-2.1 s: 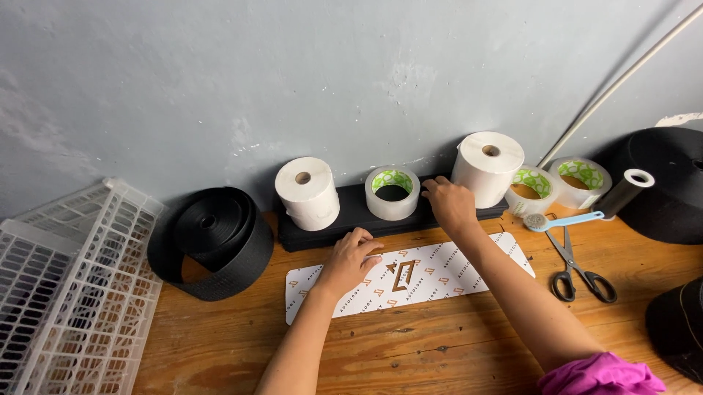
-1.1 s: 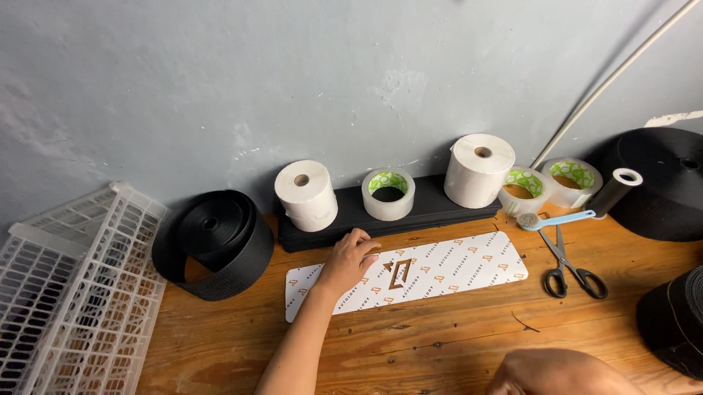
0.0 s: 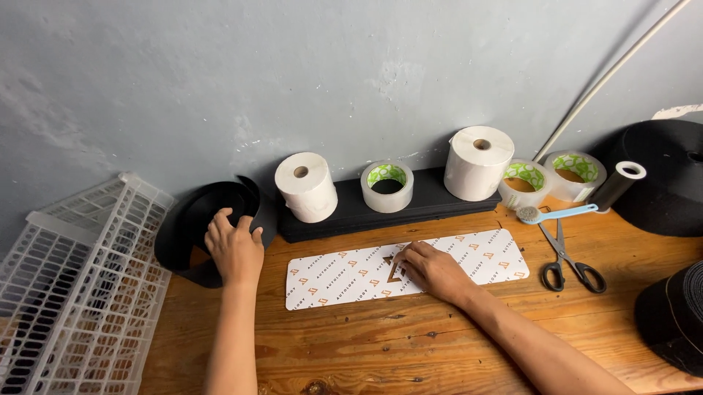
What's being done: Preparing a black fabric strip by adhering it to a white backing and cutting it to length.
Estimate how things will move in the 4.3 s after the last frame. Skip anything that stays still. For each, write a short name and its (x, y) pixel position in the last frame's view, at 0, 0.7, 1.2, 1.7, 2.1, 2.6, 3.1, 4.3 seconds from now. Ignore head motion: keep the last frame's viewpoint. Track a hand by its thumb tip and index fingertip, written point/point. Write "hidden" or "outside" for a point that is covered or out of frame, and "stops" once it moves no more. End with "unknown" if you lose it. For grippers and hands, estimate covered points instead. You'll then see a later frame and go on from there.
black fabric strip roll: (213, 228) (224, 223) (224, 223) (231, 220) stops
black panel with white printed backing and logo cutout: (404, 269) (404, 269) (404, 269) (403, 259) (405, 274) (405, 257) (402, 262) (388, 251)
left hand: (257, 231)/(249, 225) (316, 295)/(329, 291) (347, 268)/(352, 254) (384, 266)/(386, 259) (390, 269)/(392, 258) (394, 267)/(397, 260) (386, 268)/(391, 262) (379, 259)/(383, 254)
right hand: (405, 265)/(402, 262) (402, 265)/(393, 244) (417, 265)/(421, 259) (443, 241)/(437, 234) (443, 269)/(440, 237) (434, 241)/(436, 238) (501, 235)/(497, 236) (503, 272)/(496, 265)

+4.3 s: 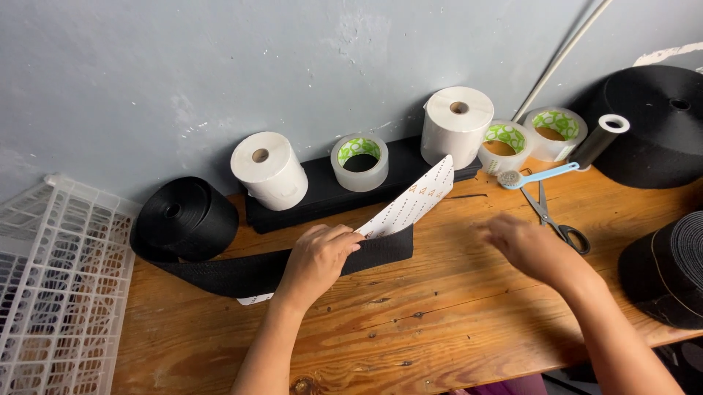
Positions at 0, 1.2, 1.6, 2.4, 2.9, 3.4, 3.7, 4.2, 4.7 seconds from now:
black fabric strip roll: (187, 221) (186, 218) (186, 218) (185, 218) (186, 219) (186, 220) (190, 218) (199, 214) (202, 211)
black panel with white printed backing and logo cutout: (368, 233) (365, 222) (366, 221) (351, 211) (354, 216) (361, 238) (364, 230) (359, 228) (353, 236)
left hand: (358, 245)/(362, 240) (353, 234)/(359, 230) (356, 235)/(362, 229) (344, 225)/(351, 214) (350, 230)/(356, 219) (364, 244)/(369, 232) (370, 240)/(374, 214) (394, 229)/(378, 221) (399, 232)/(370, 236)
right hand: (488, 244)/(481, 236) (439, 255)/(426, 257) (441, 290)/(426, 291) (445, 222)/(436, 219) (440, 208)/(428, 203) (458, 205)/(458, 168) (469, 201)/(469, 192) (463, 198)/(470, 204) (446, 225)/(454, 210)

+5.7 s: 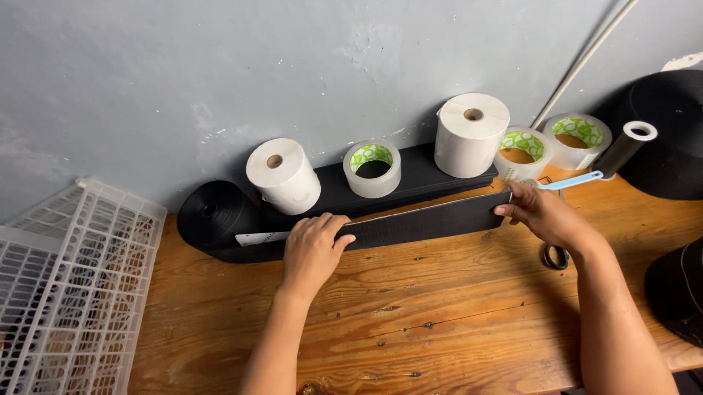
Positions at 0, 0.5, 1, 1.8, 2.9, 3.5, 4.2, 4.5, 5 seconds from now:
left hand: (352, 237)/(346, 222) (343, 232)/(336, 223) (345, 233)/(335, 229) stops
right hand: (495, 209)/(507, 214) (500, 214)/(508, 215) (504, 212)/(508, 217) (504, 214)/(524, 222) (504, 215)/(518, 218) stops

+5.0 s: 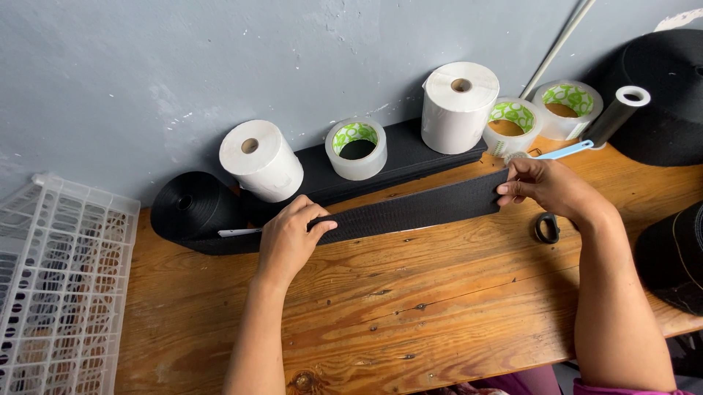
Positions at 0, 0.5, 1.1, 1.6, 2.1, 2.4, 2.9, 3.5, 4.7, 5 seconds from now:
black fabric strip roll: (196, 210) (195, 211) (195, 214) (188, 217) (188, 217) (190, 215) (190, 214) (193, 214) (200, 223) (200, 230)
black panel with white printed backing and logo cutout: (362, 215) (362, 216) (364, 217) (368, 214) (367, 212) (369, 212) (371, 213) (366, 213) (375, 258) (375, 262)
left hand: (334, 223)/(322, 219) (334, 224)/(322, 220) (336, 224)/(324, 218) (333, 225)/(328, 219) (330, 227)/(332, 215) (330, 226)/(333, 214) (337, 227)/(330, 223) (335, 221)/(325, 221) (350, 292)/(352, 281) (365, 307)/(356, 288)
right hand: (498, 189)/(510, 194) (497, 189)/(509, 192) (499, 185)/(514, 189) (500, 193)/(502, 195) (497, 186)/(491, 185) (496, 181)/(492, 184) (500, 188)/(492, 180) (497, 197)/(502, 187) (537, 256)/(510, 246) (537, 268)/(506, 253)

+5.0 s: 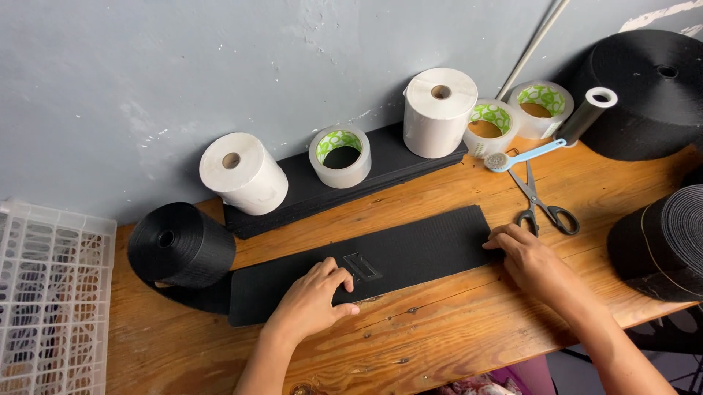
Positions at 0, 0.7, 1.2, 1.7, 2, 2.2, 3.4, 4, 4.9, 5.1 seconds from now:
black fabric strip roll: (181, 246) (181, 245) (176, 245) (161, 254) (162, 248) (156, 244) stops
left hand: (355, 311)/(346, 293) (357, 303)/(354, 264) (229, 254)/(204, 221) (197, 256)/(179, 214) (195, 247)/(176, 208) (190, 241)/(163, 206) (238, 283)/(244, 252) (251, 310)/(249, 259) (257, 322)/(251, 255) (261, 317)/(255, 253)
right hand: (517, 261)/(487, 248) (441, 260)/(442, 222) (434, 262)/(431, 223) (436, 263)/(433, 224) (437, 262)/(435, 224) (437, 261)/(437, 223) (446, 262)/(444, 219) (448, 262)/(445, 220) (446, 258)/(443, 220) (448, 255)/(443, 215)

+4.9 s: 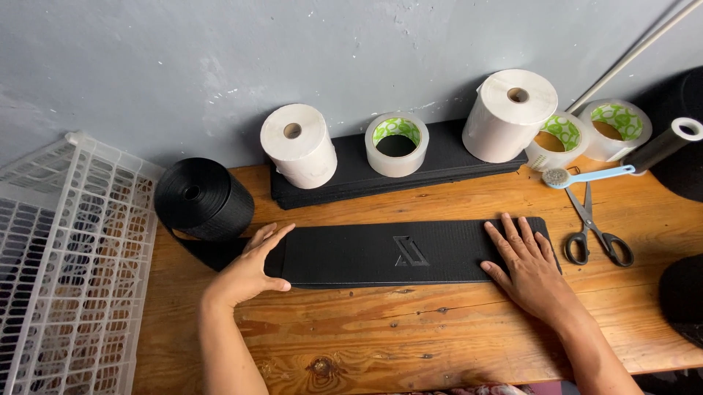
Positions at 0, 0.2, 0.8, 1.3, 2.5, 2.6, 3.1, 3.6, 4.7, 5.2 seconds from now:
black panel with white printed backing and logo cutout: (413, 252) (414, 248) (419, 243) (418, 246) (420, 247) (420, 247) (422, 246) (431, 245) stops
left hand: (290, 291)/(292, 225) (294, 286)/(296, 224) (297, 286)/(295, 224) (296, 285)/(291, 225) (296, 288)/(294, 227) (296, 289)/(293, 227) (346, 283)/(339, 216) (472, 281)/(473, 225) (459, 280)/(449, 232) (470, 276)/(480, 233)
right hand: (483, 264)/(486, 226) (486, 261)/(488, 221) (491, 256)/(494, 214) (491, 258)/(493, 217) (490, 260)/(492, 219) (490, 261)/(492, 219) (485, 258)/(488, 220) (477, 258)/(484, 220) (520, 226)/(521, 211) (523, 226)/(520, 216)

